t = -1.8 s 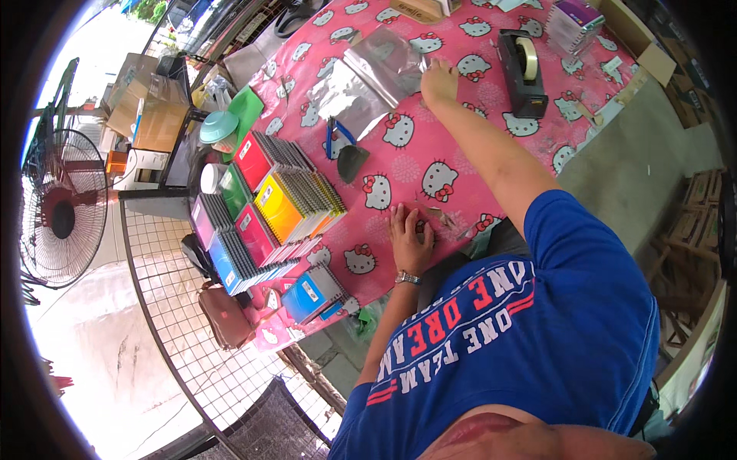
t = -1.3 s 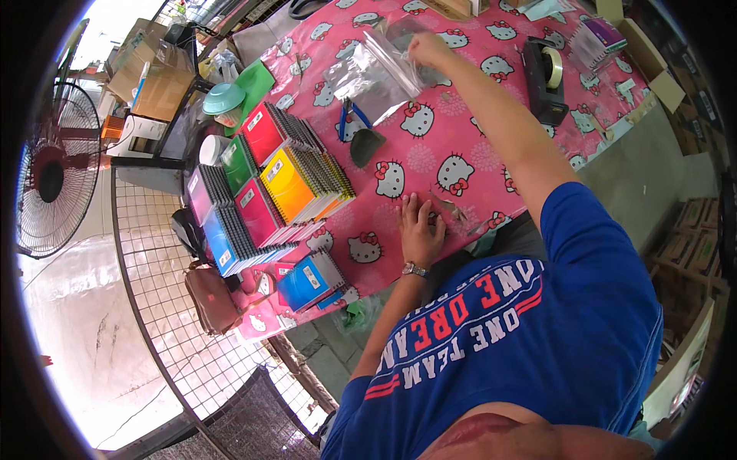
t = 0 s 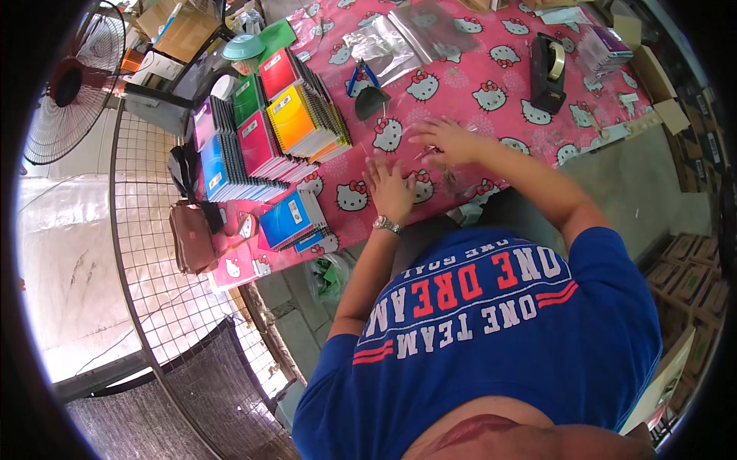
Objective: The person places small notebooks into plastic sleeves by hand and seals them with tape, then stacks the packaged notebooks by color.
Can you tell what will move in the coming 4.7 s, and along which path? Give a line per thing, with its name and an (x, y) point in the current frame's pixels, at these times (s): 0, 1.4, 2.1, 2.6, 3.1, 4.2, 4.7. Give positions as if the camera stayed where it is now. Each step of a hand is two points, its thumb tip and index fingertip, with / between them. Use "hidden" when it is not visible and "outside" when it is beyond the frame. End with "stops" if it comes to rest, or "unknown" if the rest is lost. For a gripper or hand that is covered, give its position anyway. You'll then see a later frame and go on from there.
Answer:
stack of small spiral notebooks with blue cover: (291, 219) (425, 145) (425, 147) (422, 147) (423, 149) (408, 153) (424, 149)
clear plastic sleeve: (415, 159) (425, 166) (425, 166) (425, 166) (434, 192) (402, 163) (412, 155)
left hand: (415, 175)/(402, 158) (423, 198)/(402, 175) (395, 153)/(401, 164) (395, 150)/(400, 157) (415, 220)/(416, 209) (446, 192)/(432, 160) (448, 193)/(433, 162)
right hand: (429, 165)/(414, 143) (442, 138)/(445, 143) (440, 138)/(446, 145) (441, 136)/(444, 141) (476, 199)/(470, 193) (361, 157)/(387, 157) (371, 139)/(389, 136)

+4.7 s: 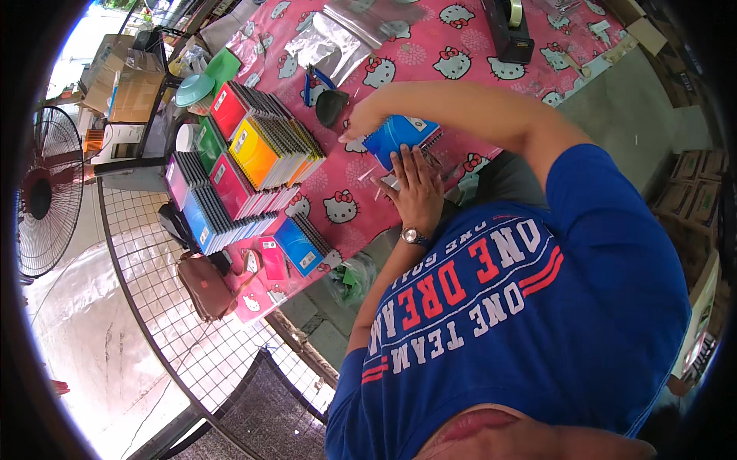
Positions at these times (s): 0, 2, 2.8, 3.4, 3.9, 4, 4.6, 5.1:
clear plastic sleeve: (389, 147) (412, 121) (404, 134) (403, 135) (396, 142) (397, 140) (399, 140) (409, 135)
left hand: (437, 176)/(412, 149) (400, 152)/(397, 150) (406, 165)/(398, 143) (407, 166)/(403, 146) (407, 167)/(402, 152) (406, 166)/(403, 151) (405, 171)/(386, 156) (385, 164)/(379, 131)
right hand: (342, 144)/(361, 133) (412, 192)/(401, 154) (516, 33)/(516, 34) (477, 73)/(476, 73) (411, 149)/(418, 140) (409, 149)/(420, 140) (412, 123)/(405, 97) (436, 92)/(436, 124)

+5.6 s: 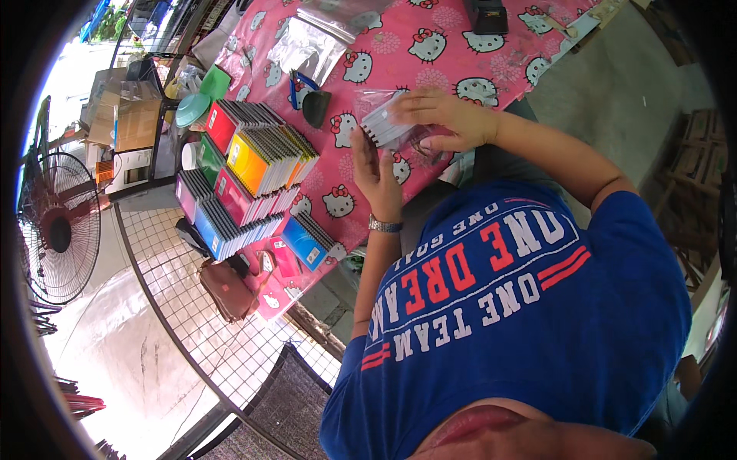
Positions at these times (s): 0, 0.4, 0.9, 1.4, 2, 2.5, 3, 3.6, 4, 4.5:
clear plastic sleeve: (387, 118) (383, 121) (386, 115) (398, 110) (395, 109) (393, 112) (394, 127) (372, 123) (397, 124) (399, 126)
left hand: (385, 151)/(355, 130) (399, 148)/(358, 126) (397, 154)/(374, 123) (405, 154)/(395, 118) (414, 153)/(411, 114) (404, 150)/(407, 120) (386, 146)/(374, 110) (372, 135)/(374, 124) (370, 130)/(374, 115) (377, 118)/(384, 107)
right hand: (429, 138)/(402, 113) (406, 161)/(413, 94) (423, 154)/(401, 125) (486, 1)/outside (459, 38)/(454, 39) (393, 104)/(401, 81) (401, 147)/(384, 115) (381, 123)/(384, 118) (475, 4)/(489, 9) (494, 28)/(493, 29)

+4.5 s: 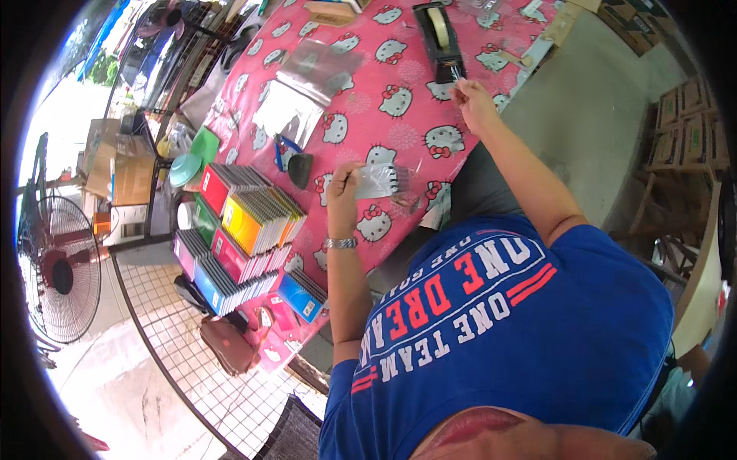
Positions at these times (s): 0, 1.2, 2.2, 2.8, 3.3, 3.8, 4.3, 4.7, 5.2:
stack of small spiral notebooks with blue cover: (378, 181) (344, 188) (355, 198) (356, 193) (357, 192) (360, 195) (345, 199) (359, 197) (359, 191)
clear plastic sleeve: (375, 181) (344, 188) (353, 196) (356, 191) (355, 189) (357, 194) (343, 196) (355, 194) (357, 188)
left hand: (355, 175)/(360, 165) (369, 221)/(377, 219) (334, 231)/(332, 212) (371, 207)/(359, 200) (402, 203)/(372, 184) (399, 206)/(370, 185) (364, 214)/(353, 198) (337, 192)/(332, 179) (339, 201)/(319, 168)
right hand: (453, 74)/(453, 75) (355, 205)/(327, 173) (378, 196)/(368, 191) (387, 127)/(380, 110) (457, 66)/(456, 68) (358, 190)/(368, 170) (360, 220)/(356, 205) (337, 177)/(337, 173) (360, 195)/(353, 184)

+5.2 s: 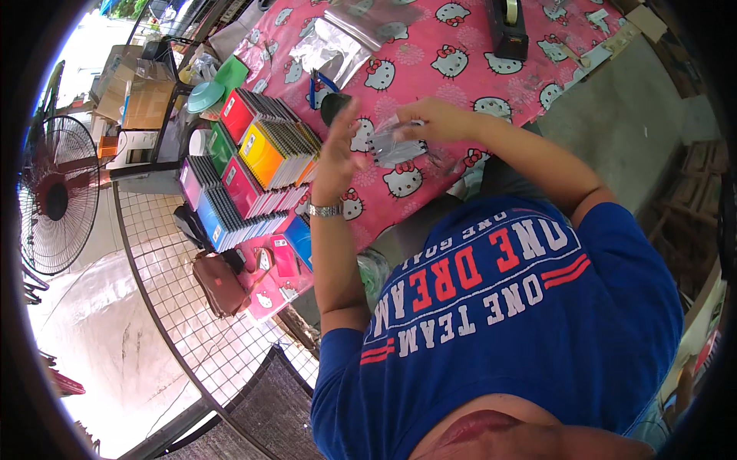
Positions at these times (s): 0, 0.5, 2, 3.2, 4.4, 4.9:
stack of small spiral notebooks with blue cover: (398, 143) (394, 143) (401, 142) outside outside outside
clear plastic sleeve: (396, 139) (391, 140) (398, 141) outside outside outside
left hand: (378, 147)/(363, 109) (390, 150)/(386, 141) (374, 128)/(370, 119) (421, 164)/(410, 153) (289, 256)/(282, 261) (301, 244)/(294, 240)
right hand: (399, 147)/(392, 135) (395, 141)/(395, 135) (393, 131)/(410, 113) outside (405, 16)/(410, 16) (393, 14)/(394, 13)

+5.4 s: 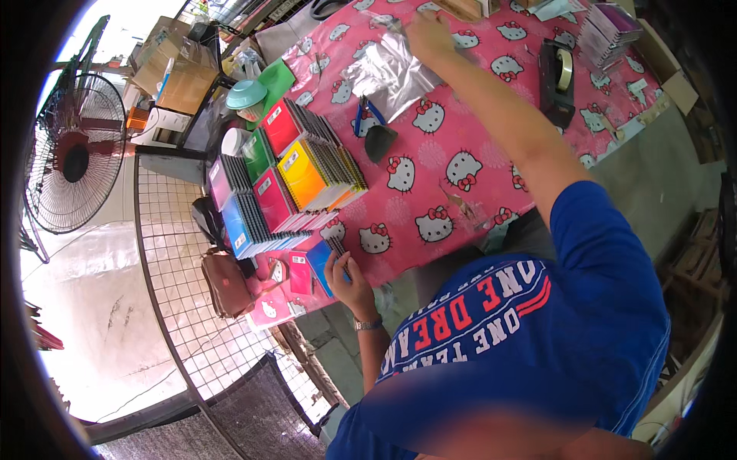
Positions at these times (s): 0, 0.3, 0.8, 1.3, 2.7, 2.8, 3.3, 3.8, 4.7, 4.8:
stack of small spiral notebooks with blue cover: (326, 263) (326, 263) (326, 263) (326, 263) (457, 209) (458, 209) (453, 207) (519, 194) (457, 174) (455, 175)
clear plastic sleeve: (400, 52) (412, 46) (426, 168) (439, 192) (484, 178) (484, 178) (484, 178) (476, 174) (448, 170) (447, 172)
left hand: (352, 258)/(348, 253) (360, 256)/(358, 250) (452, 216)/(455, 196) (466, 257)/(455, 230) (458, 226)/(438, 196) (459, 226)/(440, 196) (456, 239)/(448, 225) (471, 197)/(467, 179) (432, 186)/(429, 163) (425, 183)/(423, 161)
right hand: (415, 34)/(418, 30) (406, 38)/(413, 35) (451, 201)/(440, 206) (460, 158)/(453, 145) (472, 220)/(463, 184) (475, 222)/(463, 180) (461, 223)/(456, 182) (514, 206)/(530, 167) (469, 145)/(473, 161) (461, 148)/(469, 166)

